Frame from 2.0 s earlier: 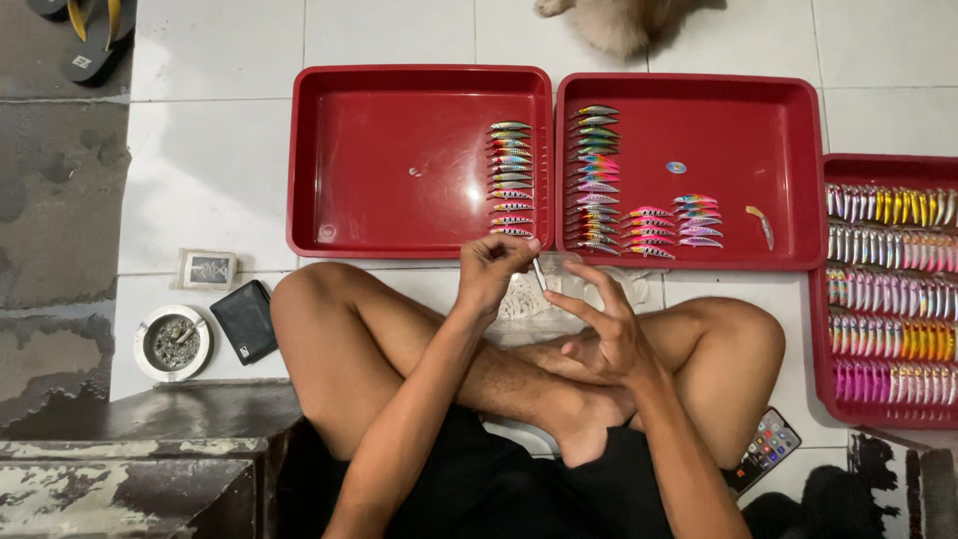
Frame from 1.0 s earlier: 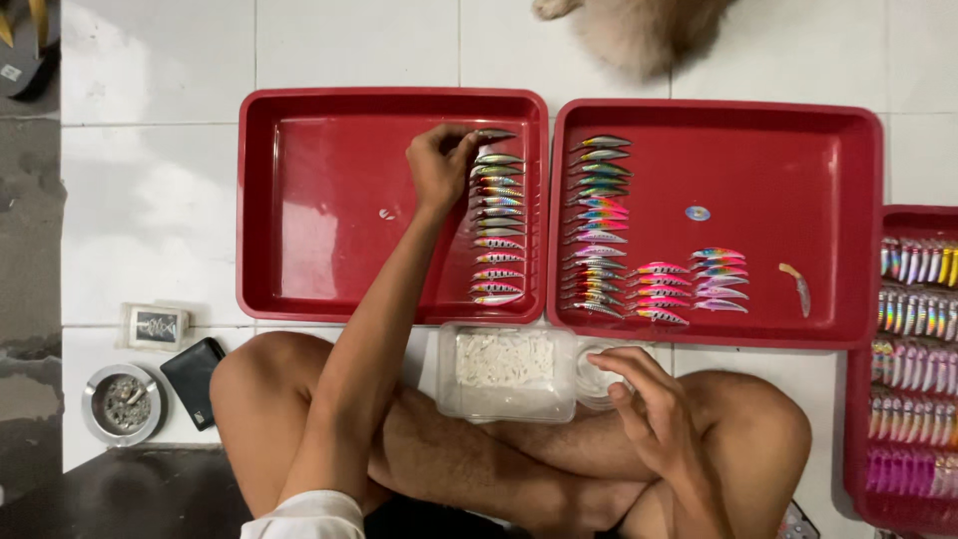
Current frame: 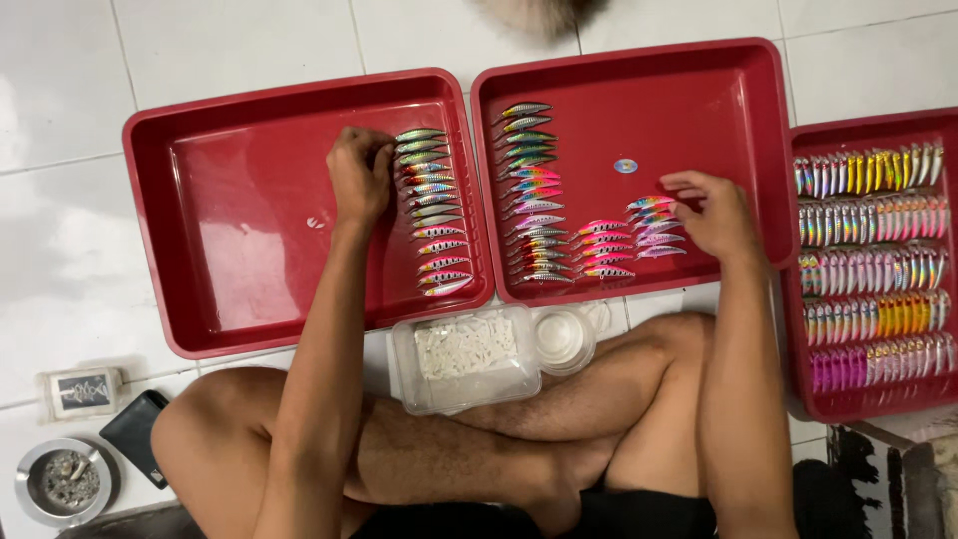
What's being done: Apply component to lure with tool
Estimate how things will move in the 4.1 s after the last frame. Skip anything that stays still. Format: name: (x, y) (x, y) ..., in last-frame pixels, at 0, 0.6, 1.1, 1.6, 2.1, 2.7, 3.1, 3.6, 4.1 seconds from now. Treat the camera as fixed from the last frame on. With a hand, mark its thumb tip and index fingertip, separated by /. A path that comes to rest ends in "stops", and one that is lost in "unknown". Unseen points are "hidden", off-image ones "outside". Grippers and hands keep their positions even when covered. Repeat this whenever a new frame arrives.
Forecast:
blue and pink rainbow lure: (650, 202) (645, 200) (596, 246) (486, 332) (500, 351) (490, 353) (390, 270) (405, 144) (416, 127)
left hand: (390, 148)/(393, 142) (355, 149)/(361, 142) (486, 304)/(487, 296) (478, 332)/(473, 326) (473, 324)/(473, 328) (466, 319)/(471, 325) (359, 265)/(369, 274) (373, 144)/(380, 147) (380, 131)/(381, 150)
right hand: (671, 206)/(661, 179) (664, 212)/(655, 185) (617, 271)/(617, 233) (572, 345)/(565, 332) (542, 404)/(535, 343) (522, 449)/(499, 373) (577, 398)/(550, 329) (574, 357)/(553, 321) (569, 350)/(552, 314)

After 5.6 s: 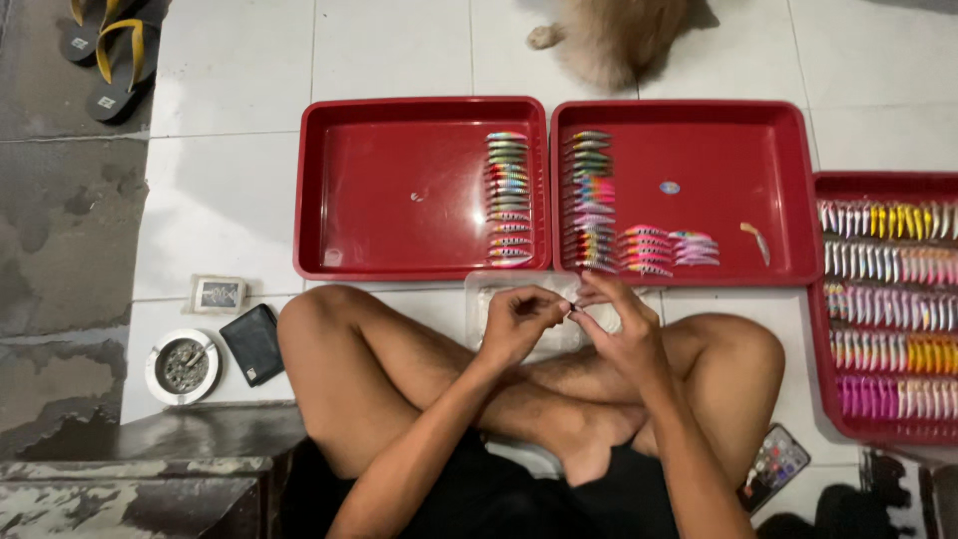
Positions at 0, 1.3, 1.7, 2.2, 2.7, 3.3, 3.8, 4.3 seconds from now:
blue and pink rainbow lure: (570, 307) (533, 284) (544, 291) (493, 161) (499, 119) (499, 128) stops
left hand: (571, 305)/(565, 302) (526, 271)/(527, 275) (523, 266)/(523, 269) (469, 157)/(466, 154) (477, 117)/(478, 126) (481, 129)/(482, 125) (483, 134)/(484, 124) (468, 156)/(457, 145)
right hand: (574, 312)/(583, 272) (539, 331)/(534, 284) (563, 321)/(558, 289) (591, 288)/(591, 260) (586, 280)/(581, 264) (626, 266)/(622, 254) (697, 233)/(690, 214) (697, 229)/(692, 212)

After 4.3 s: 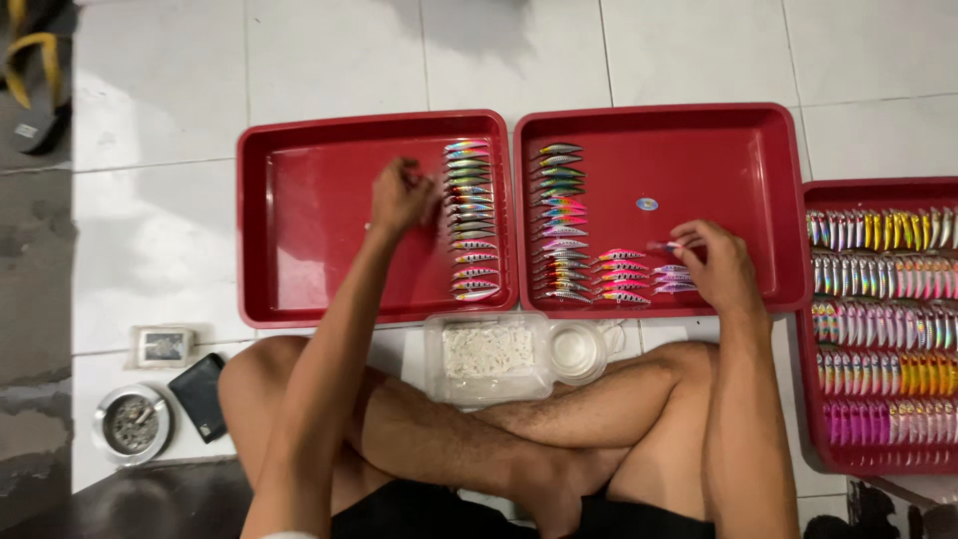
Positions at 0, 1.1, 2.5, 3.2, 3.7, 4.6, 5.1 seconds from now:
blue and pink rainbow lure: (669, 246) (506, 320) (519, 342) (521, 339) (422, 275) (427, 296) (434, 298)
left hand: (429, 178)/(416, 165) (474, 315)/(480, 321) (493, 324)/(499, 332) (490, 329)/(493, 317) (401, 269)/(405, 264) (394, 292)/(407, 287) (405, 298)/(412, 291)
right hand: (678, 254)/(671, 236) (556, 368)/(567, 353) (521, 367)/(523, 339) (537, 347)/(547, 318) (557, 343)/(565, 308) (671, 253)/(672, 245) (670, 277)/(663, 253)

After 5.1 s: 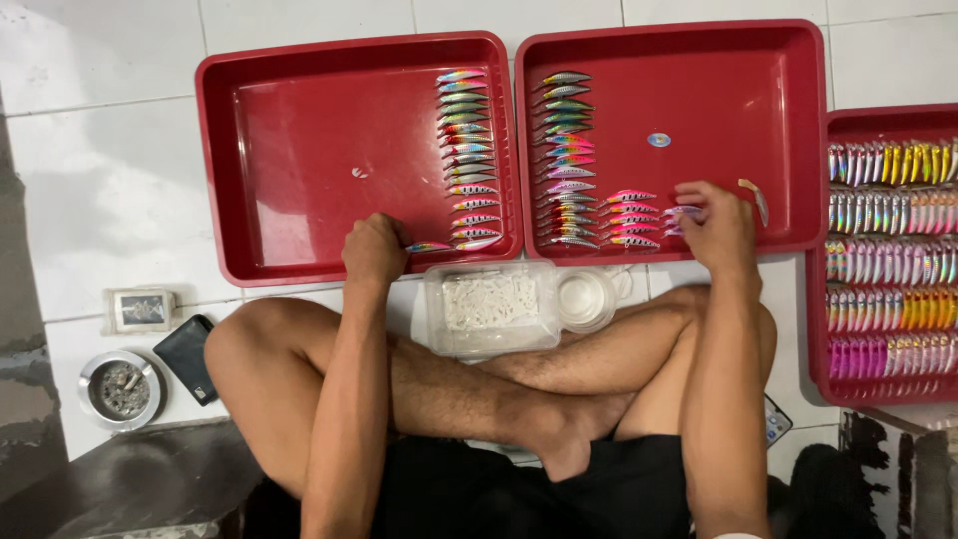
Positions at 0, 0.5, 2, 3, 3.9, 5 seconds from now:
pale pink and purple lure: (683, 211) (685, 223) (692, 215) (505, 284) (506, 288) (499, 300)
left hand: (397, 248)/(404, 240) (397, 240)/(402, 234) (503, 302)/(497, 288) (476, 275)/(481, 276) (480, 276)/(487, 278) (488, 279)/(493, 280)
right hand: (678, 219)/(671, 193) (682, 230)/(671, 198) (689, 224)/(692, 192) (549, 337)/(573, 300) (522, 352)/(529, 295) (502, 336)/(496, 308)

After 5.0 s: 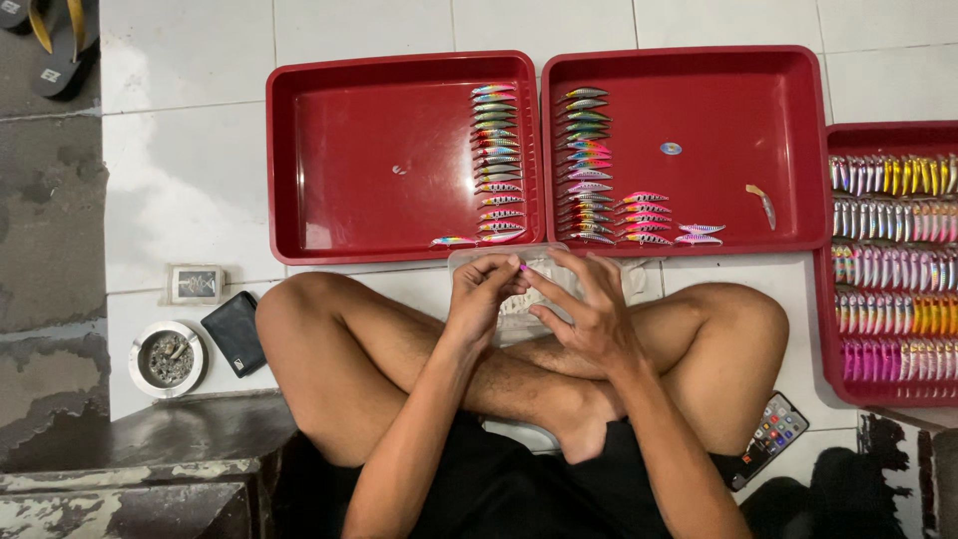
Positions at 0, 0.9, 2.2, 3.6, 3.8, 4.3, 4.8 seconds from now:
pale pink and purple lure: (528, 271) (491, 223) (456, 233) hidden (453, 235) stops
pale pink and purple lure: (700, 229) (700, 229) (700, 229) (667, 215) (577, 287) (528, 270) (537, 279)
left hand: (516, 259)/(521, 261) (478, 226)/(481, 213) (423, 228)/(439, 229) (452, 222)/(453, 207) (564, 286)/(564, 283) (507, 255)/(511, 260) (518, 258)/(521, 267)
right hand: (531, 302)/(527, 272) (575, 272)/(593, 235) (730, 209)/(734, 193) (677, 214)/(676, 191) (582, 291)/(583, 265) (596, 302)/(600, 286) (550, 317)/(549, 273)

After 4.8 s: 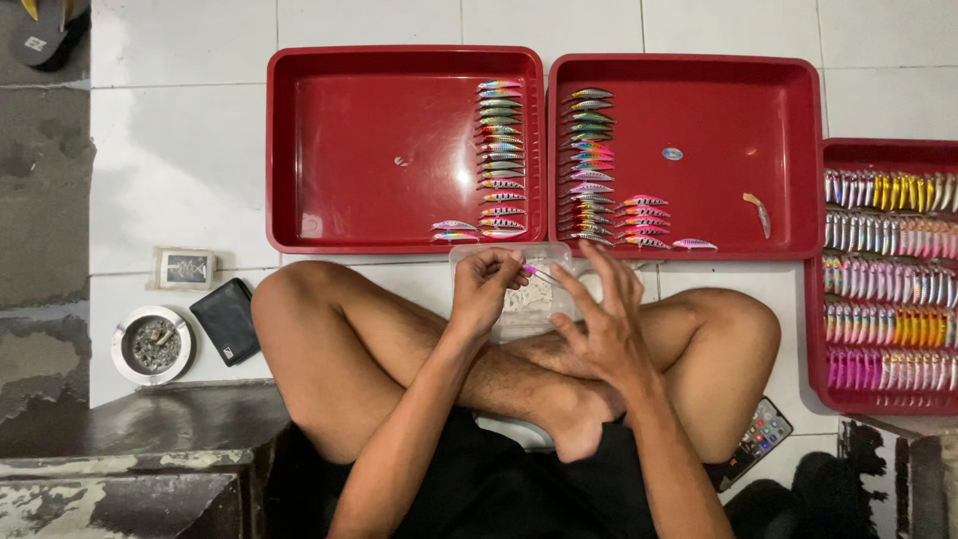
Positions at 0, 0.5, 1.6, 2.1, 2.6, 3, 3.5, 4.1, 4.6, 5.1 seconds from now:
pale pink and purple lure: (539, 274) (537, 272) (451, 210) (453, 217) stops
pale pink and purple lure: (695, 244) (695, 244) (695, 244) (688, 246) (709, 243) (677, 225) (556, 289) (539, 278) (533, 273) (529, 269)
left hand: (520, 253)/(523, 261) (514, 253)/(519, 259) (431, 209)/(432, 207) (429, 209)/(433, 206) (429, 207)/(436, 210) (501, 223)/(503, 215) (546, 272)/(545, 269) (521, 257)/(524, 259) (518, 255)/(521, 260) (513, 250)/(517, 254)
right hand: (552, 312)/(552, 268) (558, 301)/(557, 274) (600, 272)/(607, 244) (690, 240)/(684, 221) (697, 249)/(694, 237) (689, 221)/(684, 203) (570, 299)/(573, 262) (603, 313)/(587, 291) (538, 319)/(532, 277) (540, 310)/(533, 282)

